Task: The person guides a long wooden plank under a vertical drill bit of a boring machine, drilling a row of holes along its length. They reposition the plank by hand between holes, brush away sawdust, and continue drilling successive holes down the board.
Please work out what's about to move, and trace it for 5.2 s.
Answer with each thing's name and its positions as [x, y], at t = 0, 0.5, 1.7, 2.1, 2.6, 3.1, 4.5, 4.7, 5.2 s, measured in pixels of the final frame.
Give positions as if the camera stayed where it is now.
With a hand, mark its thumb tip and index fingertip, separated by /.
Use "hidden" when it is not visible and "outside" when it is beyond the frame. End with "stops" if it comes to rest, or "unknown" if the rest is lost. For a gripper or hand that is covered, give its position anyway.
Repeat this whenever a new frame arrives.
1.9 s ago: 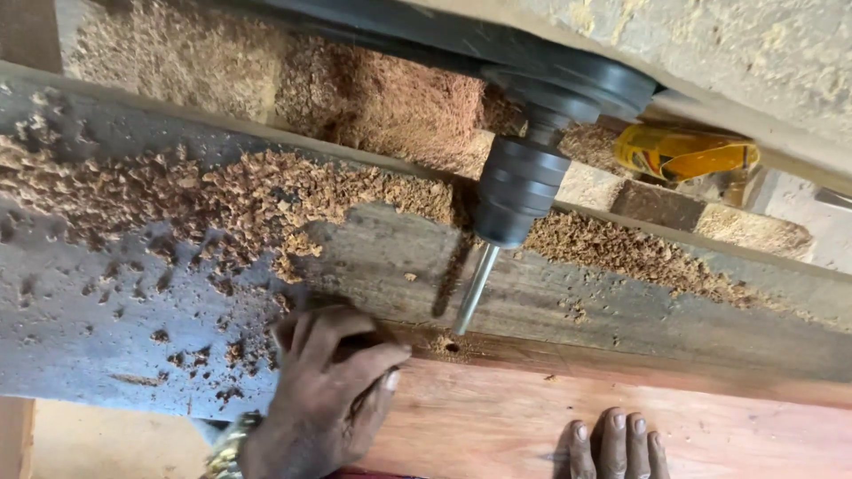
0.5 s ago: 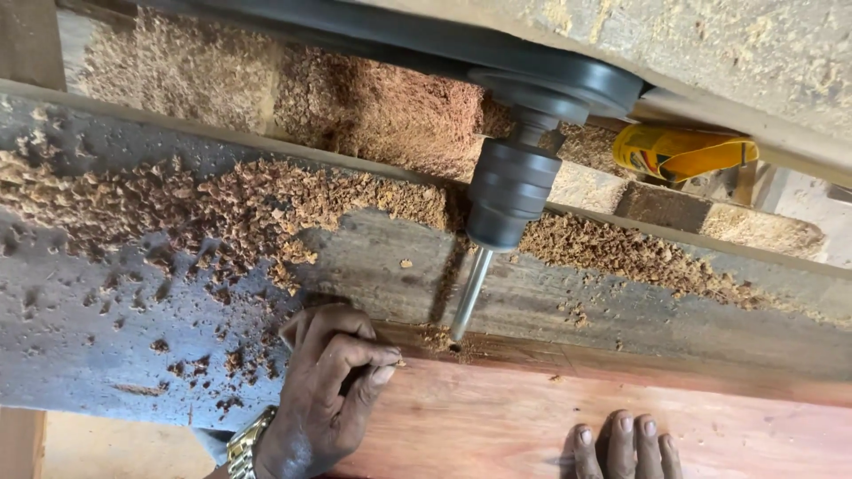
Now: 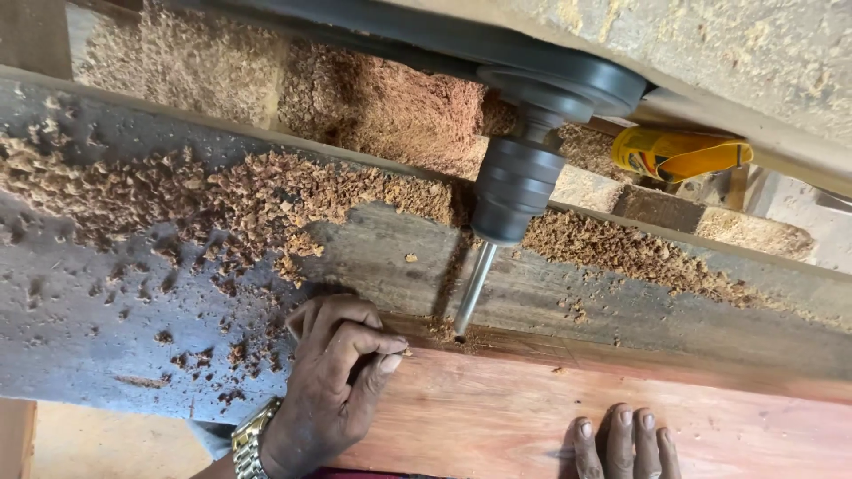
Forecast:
long reddish wooden plank: [599, 412] [599, 414] [599, 412] [603, 411] [623, 411] [612, 403] [633, 400] [638, 398] [643, 388]
left hand: [398, 357]/[394, 349] [398, 355]/[393, 347] [403, 349]/[399, 344] [405, 347]/[401, 339] [409, 341]/[407, 331] [408, 329]/[404, 326] [431, 297]/[430, 294] [433, 288]/[433, 273] [441, 266]/[443, 247]
right hand: [576, 428]/[588, 418] [578, 427]/[589, 416] [582, 420]/[590, 412] [581, 422]/[590, 410] [580, 409]/[590, 402] [577, 409]/[592, 397] [597, 391]/[613, 385] [597, 390]/[616, 381] [603, 388]/[625, 375]

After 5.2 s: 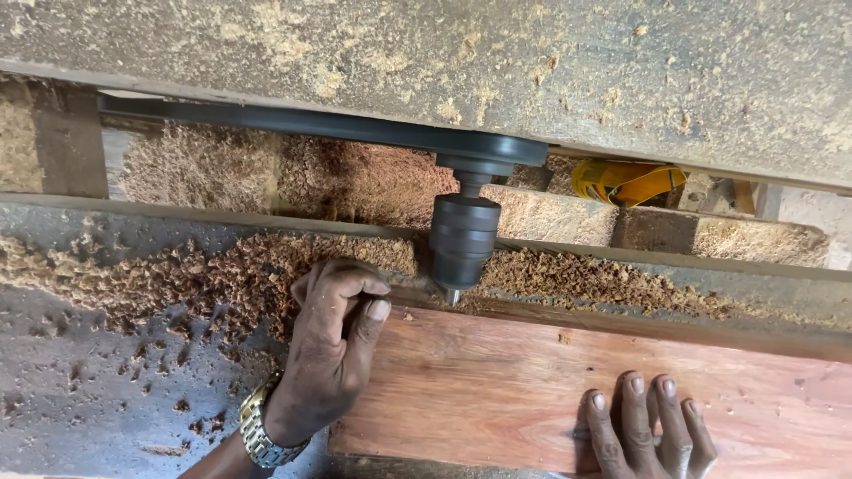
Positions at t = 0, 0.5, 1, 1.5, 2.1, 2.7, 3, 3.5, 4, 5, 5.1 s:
long reddish wooden plank: [599, 397] [600, 388] [615, 391] [661, 457] outside [587, 455] [566, 440] [547, 429] [539, 427] [545, 422] [549, 423]
left hand: [384, 307]/[381, 289] [389, 296]/[379, 284] [391, 284]/[388, 275] [383, 302]/[375, 293] [358, 365]/[352, 344] [345, 406]/[339, 387] [343, 413]/[334, 402] [337, 404]/[328, 395] [336, 398]/[327, 391] stops
right hand: [587, 405]/[598, 388] [584, 402]/[599, 382] [586, 380]/[596, 369] [521, 449]/[593, 399] outside/[559, 426] [532, 442]/[530, 429] [516, 469]/[514, 452] [511, 466]/[503, 453] [513, 466]/[502, 452] [504, 469]/[497, 449] [508, 464]/[495, 448]

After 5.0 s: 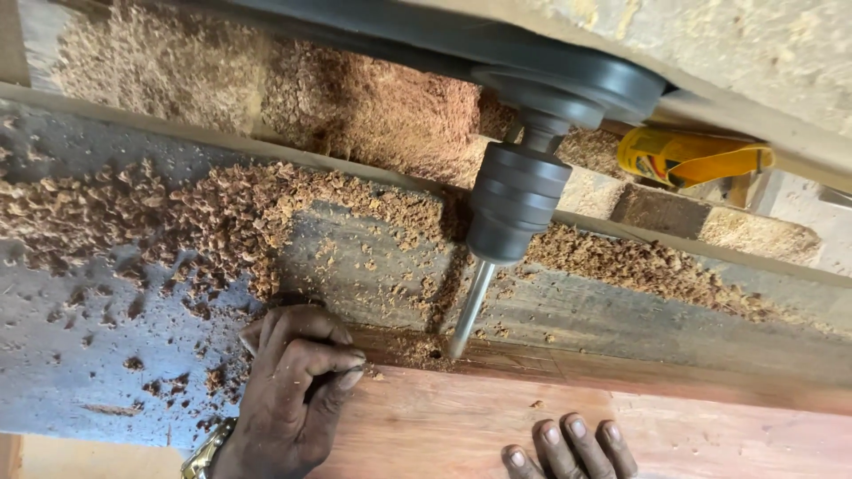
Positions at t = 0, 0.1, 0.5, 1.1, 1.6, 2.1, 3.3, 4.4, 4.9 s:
long reddish wooden plank: [586, 423] [588, 425] [595, 428] [600, 429] [616, 453] outside outside outside outside
left hand: [360, 370]/[352, 362] [358, 369]/[351, 359] [359, 370]/[356, 363] [362, 364]/[357, 357] [365, 348]/[367, 342] [332, 376]/[326, 327] [310, 439]/[326, 412] [311, 423]/[329, 401] [315, 416]/[330, 398]
right hand: [512, 455]/[515, 437] [516, 450]/[512, 436] [513, 459]/[511, 438] [512, 463]/[511, 435] outside/[517, 430] outside/[516, 446] [518, 456]/[521, 436] outside/[527, 436] outside/[528, 429]

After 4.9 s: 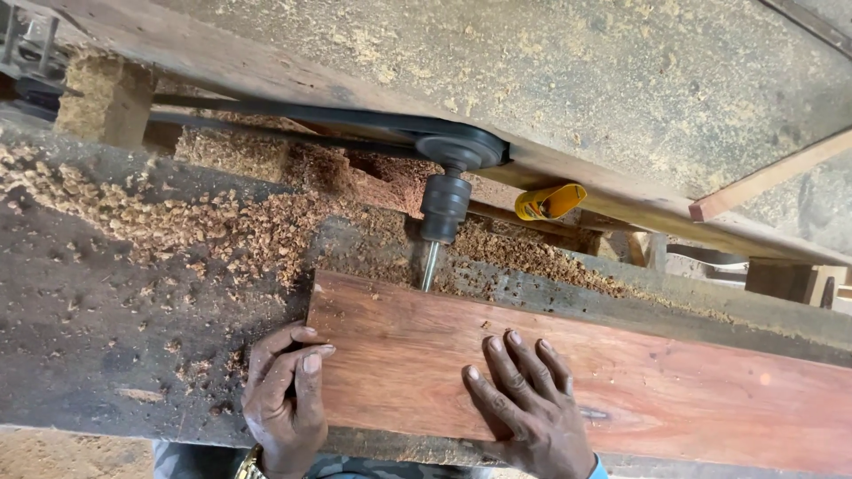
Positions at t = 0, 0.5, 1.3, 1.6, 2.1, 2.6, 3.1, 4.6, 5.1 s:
long reddish wooden plank: [586, 383] [588, 383] [626, 421] [647, 446] [645, 461] [619, 405] [582, 359] [615, 385] [655, 431]
left hand: [317, 350]/[326, 346] [318, 348]/[325, 341] [320, 351]/[327, 344] [308, 360]/[317, 345] [301, 364]/[315, 355] [300, 341]/[317, 334] [310, 334]/[324, 333] [331, 330]/[330, 320] [370, 285]/[367, 255]
right hand: [460, 455]/[471, 366] [460, 434]/[472, 363] [458, 431]/[478, 377] [463, 444]/[492, 387] [536, 392]/[543, 385] [560, 382]/[552, 377] [559, 374]/[550, 366] [554, 373]/[550, 370] [525, 375]/[533, 366]

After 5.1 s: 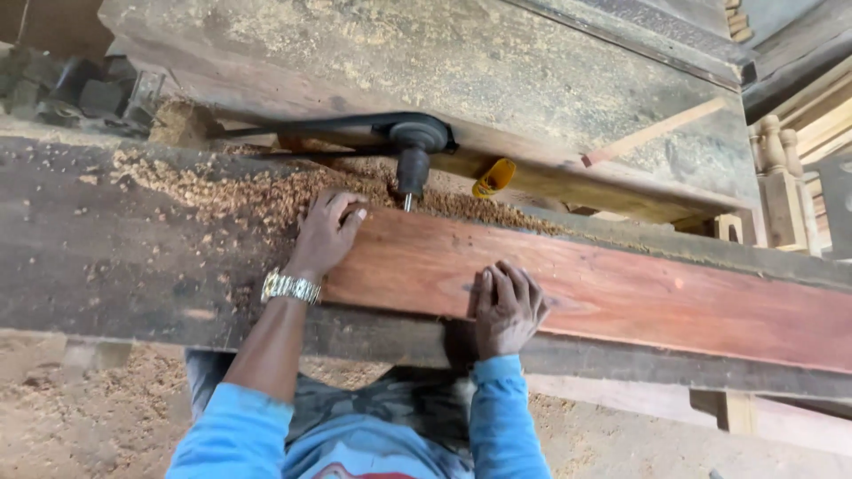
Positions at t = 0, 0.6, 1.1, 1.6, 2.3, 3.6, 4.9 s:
long reddish wooden plank: [586, 293] [573, 287] [560, 274] [535, 253] [503, 240] [534, 248] [609, 293]
left hand: [363, 214]/[361, 201] [349, 228]/[345, 209] [326, 253]/[327, 246] [328, 244]/[334, 241] [329, 245]/[337, 254] [337, 240]/[344, 249] [375, 207]/[366, 197]
right hand: [485, 273]/[491, 268] [487, 274]/[490, 271] [499, 274]/[501, 268] [509, 266]/[504, 267] [510, 266]/[504, 277] [509, 266]/[505, 269] [490, 267]/[495, 271]

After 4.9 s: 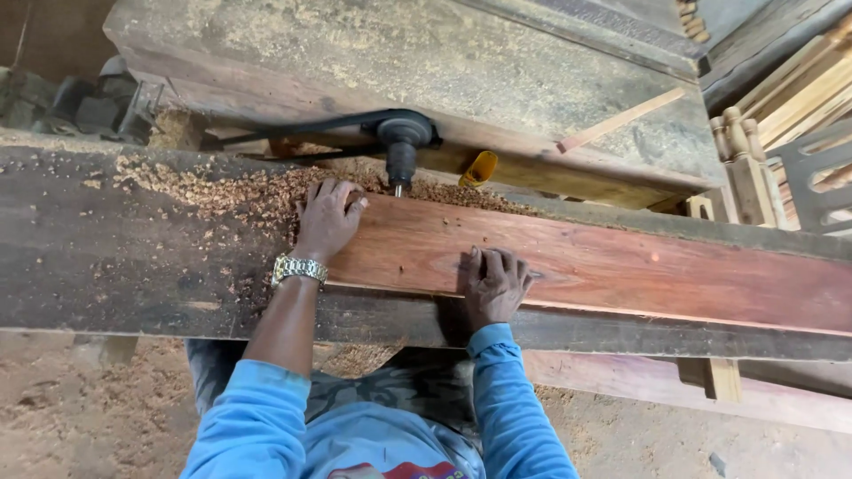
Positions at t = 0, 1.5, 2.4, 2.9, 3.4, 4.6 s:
long reddish wooden plank: [586, 266] [529, 258] [501, 290] [507, 303] [505, 283] [586, 253]
left hand: [363, 204]/[354, 196] [314, 258]/[323, 254] [326, 316]/[322, 307] [332, 337]/[325, 331] [330, 336]/[333, 318] [351, 190]/[337, 169]
right hand: [474, 251]/[480, 255] [492, 274]/[490, 276] [521, 327]/[522, 329] [525, 336]/[529, 340] [512, 298]/[511, 302] [448, 243]/[465, 224]

